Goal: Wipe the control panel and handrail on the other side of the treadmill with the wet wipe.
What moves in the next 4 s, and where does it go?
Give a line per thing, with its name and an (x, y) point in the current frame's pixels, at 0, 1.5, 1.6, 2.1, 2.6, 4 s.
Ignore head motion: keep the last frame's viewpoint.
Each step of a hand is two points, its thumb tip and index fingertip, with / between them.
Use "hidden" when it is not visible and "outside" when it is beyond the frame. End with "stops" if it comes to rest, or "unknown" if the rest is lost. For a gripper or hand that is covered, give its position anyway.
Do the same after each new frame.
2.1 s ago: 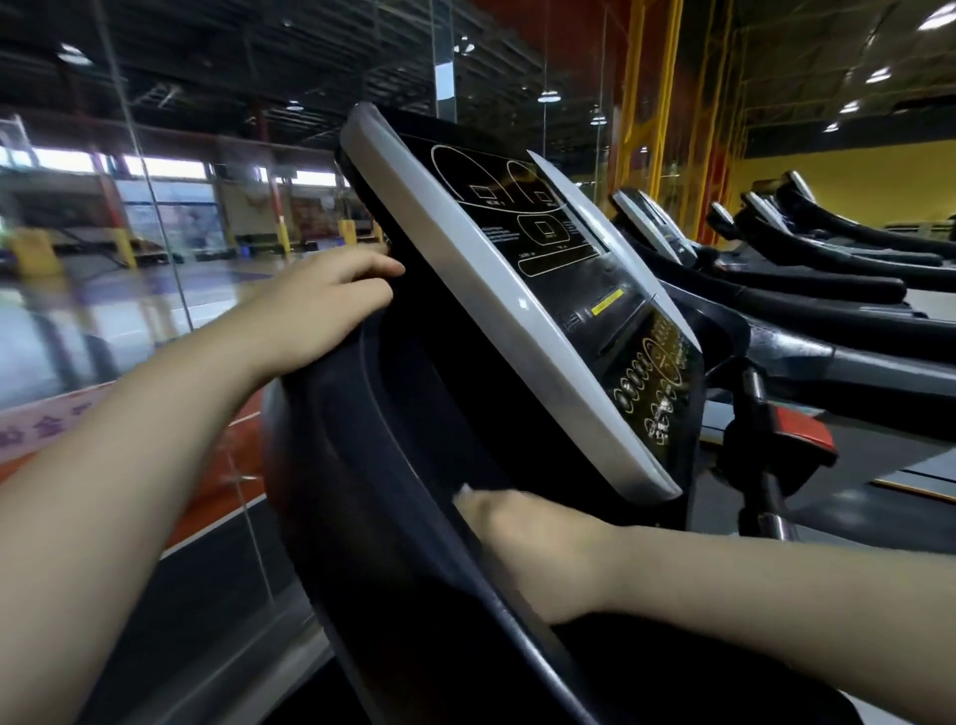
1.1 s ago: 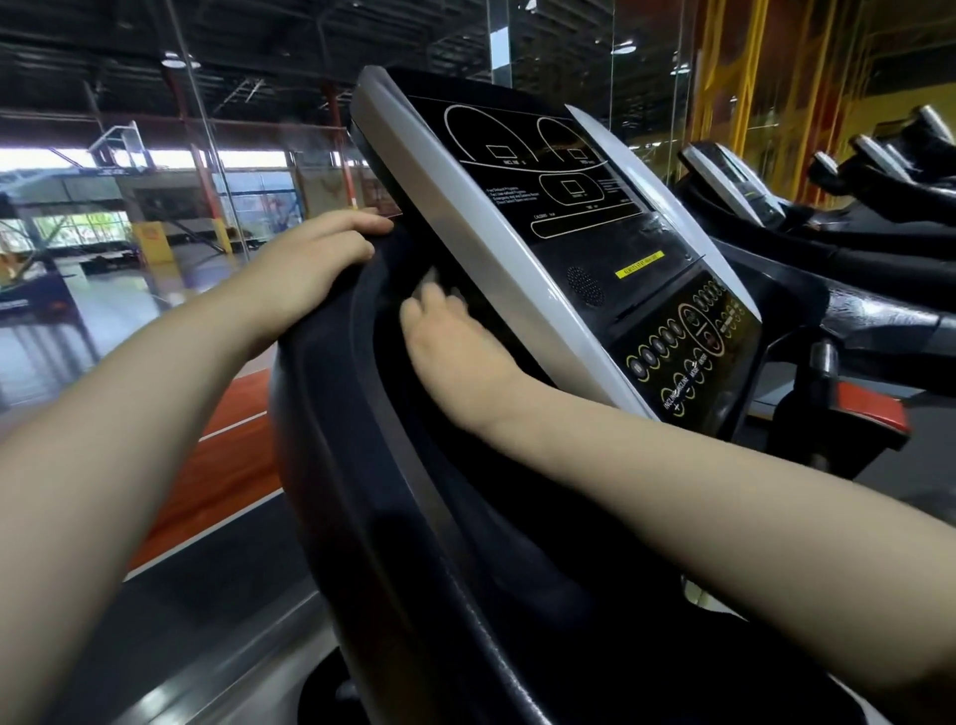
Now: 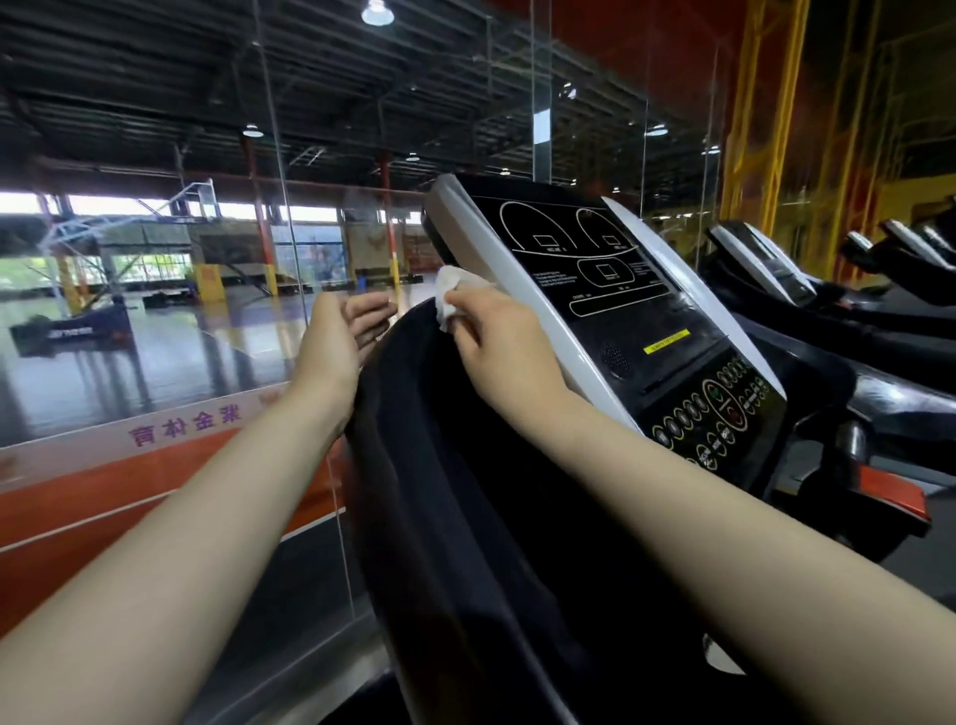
white wet wipes: (456, 293) (354, 346) (326, 399) (332, 568) (372, 422) outside
left hand: (345, 300)/(394, 296) (329, 316)/(372, 303) (329, 325)/(369, 312) (355, 382)/(393, 330) (364, 423)/(396, 378) (359, 522)/(399, 443)
right hand: (464, 316)/(446, 306) (335, 394)/(361, 381) (328, 438)/(350, 427) (385, 718)/(343, 618) (402, 430)/(374, 437) outside/(544, 613)

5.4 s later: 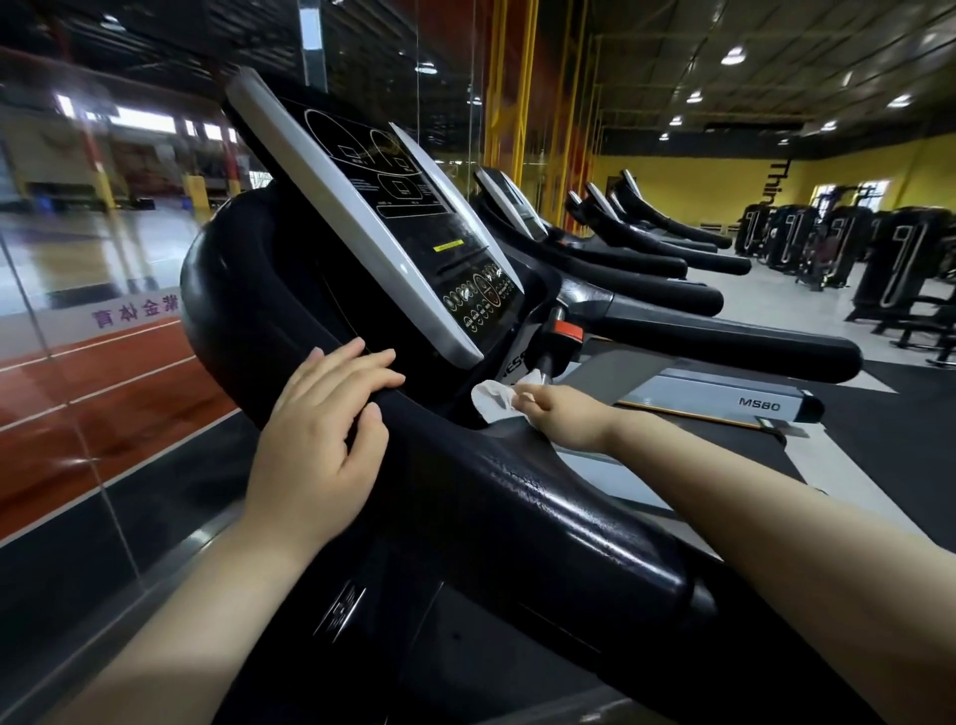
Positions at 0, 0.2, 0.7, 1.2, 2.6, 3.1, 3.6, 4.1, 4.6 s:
white wet wipes: (500, 401) (512, 413) (477, 445) (239, 411) (750, 523) outside outside outside outside
left hand: (367, 400)/(403, 379) (369, 401)/(404, 380) (306, 381)/(364, 340) (177, 382)/(223, 335) (842, 570)/(890, 479) outside outside outside outside
right hand: (518, 398)/(516, 415) (529, 428)/(500, 411) (522, 499)/(462, 438) (267, 481)/(232, 420) (712, 616)/(686, 565) outside outside outside outside

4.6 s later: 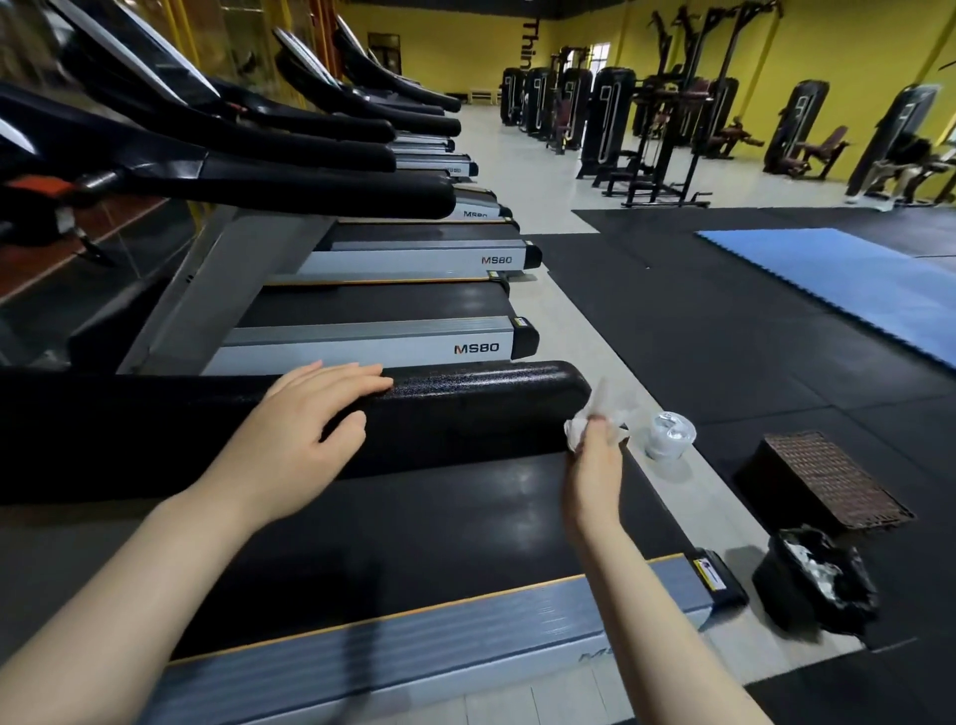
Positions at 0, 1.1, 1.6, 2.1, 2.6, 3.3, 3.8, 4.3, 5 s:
white wet wipes: (595, 422) (475, 470) (287, 499) (147, 494) outside outside (72, 516) (66, 532) (59, 446)
left hand: (356, 413)/(393, 383) (176, 410)/(222, 355) outside outside outside outside (8, 496)/outside (64, 501)/(105, 476) (3, 406)/(8, 384)
right hand: (587, 423)/(575, 431) (456, 448)/(454, 421) (298, 486)/(285, 458) (148, 489)/(140, 479) outside (44, 590)/(30, 590) (143, 533)/(58, 512) (89, 515)/(58, 497) (143, 429)/(130, 424)

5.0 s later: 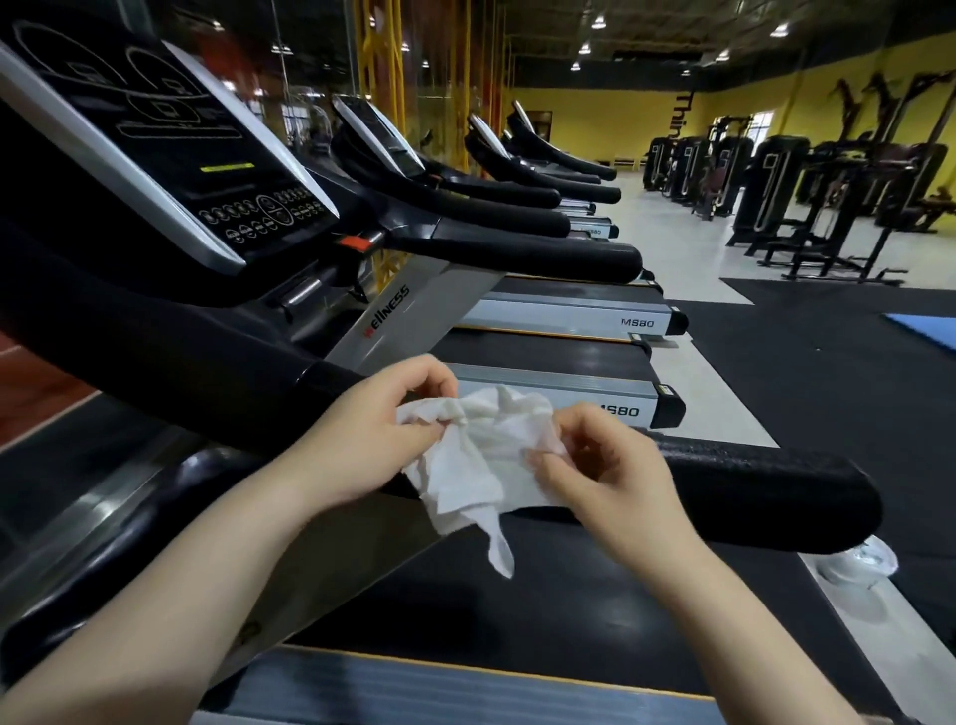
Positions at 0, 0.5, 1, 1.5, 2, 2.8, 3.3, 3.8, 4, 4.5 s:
white wet wipes: (481, 460) (405, 389) (350, 266) (254, 303) (297, 282) (341, 283) (312, 262) (366, 245) (378, 248) (346, 287)
left hand: (441, 422)/(463, 408) (345, 342)/(376, 339) (201, 254)/(222, 248) (210, 261)/(222, 261) (268, 282)/(280, 282) (258, 272)/(274, 271) (260, 277)/(275, 276) (266, 271)/(277, 269) (266, 274)/(277, 270) (265, 280)/(273, 280)
right hand: (531, 459)/(535, 454) (403, 392)/(424, 388) (362, 257)/(362, 262) (316, 322)/(260, 300) (318, 312)/(307, 287) (336, 273)/(339, 282) (332, 245)/(318, 261) (371, 250)/(356, 250) (363, 265)/(355, 256) (359, 293)/(354, 272)

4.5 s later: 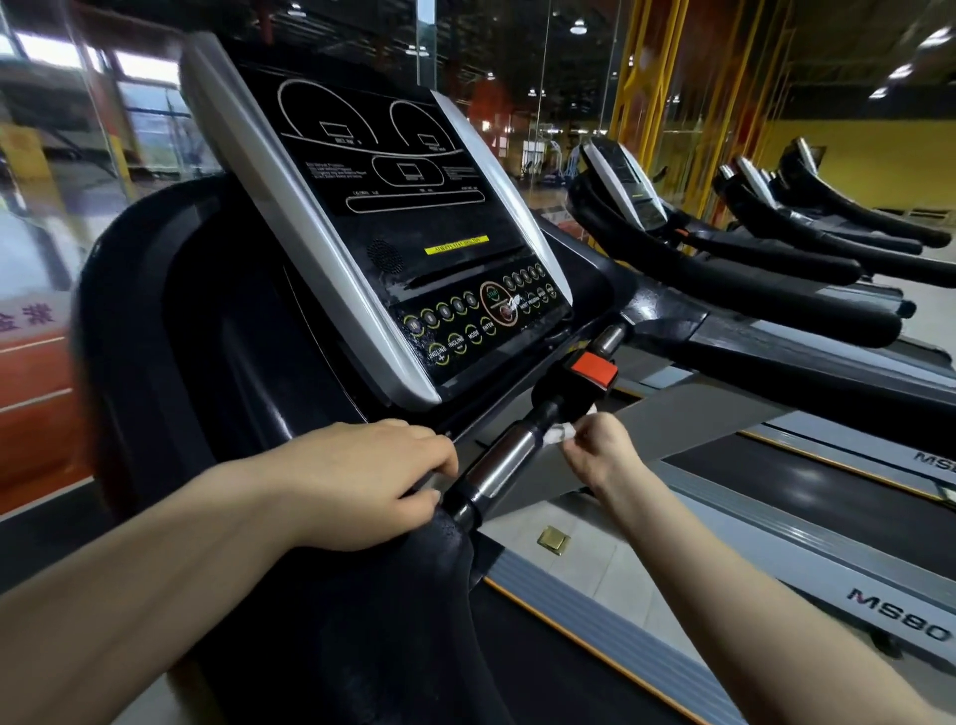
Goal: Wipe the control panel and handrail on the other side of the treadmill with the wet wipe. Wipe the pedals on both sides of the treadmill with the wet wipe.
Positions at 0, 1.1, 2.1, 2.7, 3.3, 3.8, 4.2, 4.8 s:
white wet wipes: (563, 432) (631, 605) hidden outside outside outside outside outside
right hand: (580, 446)/(580, 413) (676, 598)/(629, 592) unknown

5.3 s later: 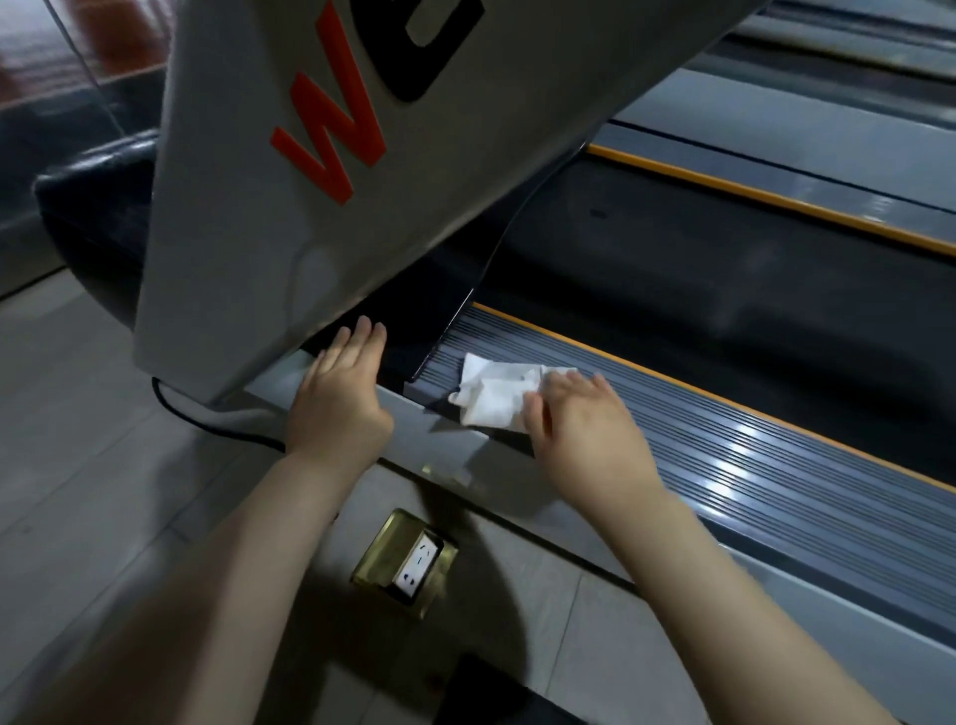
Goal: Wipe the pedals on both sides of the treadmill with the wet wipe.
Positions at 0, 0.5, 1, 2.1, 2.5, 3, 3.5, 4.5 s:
white wet wipes: (505, 393) (469, 353) (477, 341) (543, 380) (853, 520) (680, 403) (687, 405) outside
left hand: (355, 400)/(372, 316) (364, 398)/(374, 322) (364, 408)/(372, 326) (482, 421)/(492, 359) (495, 429)/(498, 378) (538, 428)/(519, 380) (638, 452)/(626, 408) (645, 476)/(645, 429)
right hand: (526, 394)/(540, 397) (442, 371)/(470, 324) (440, 358)/(467, 314) (503, 415)/(519, 360) (816, 566)/(823, 502) (653, 422)/(666, 379) (649, 424)/(671, 377) outside

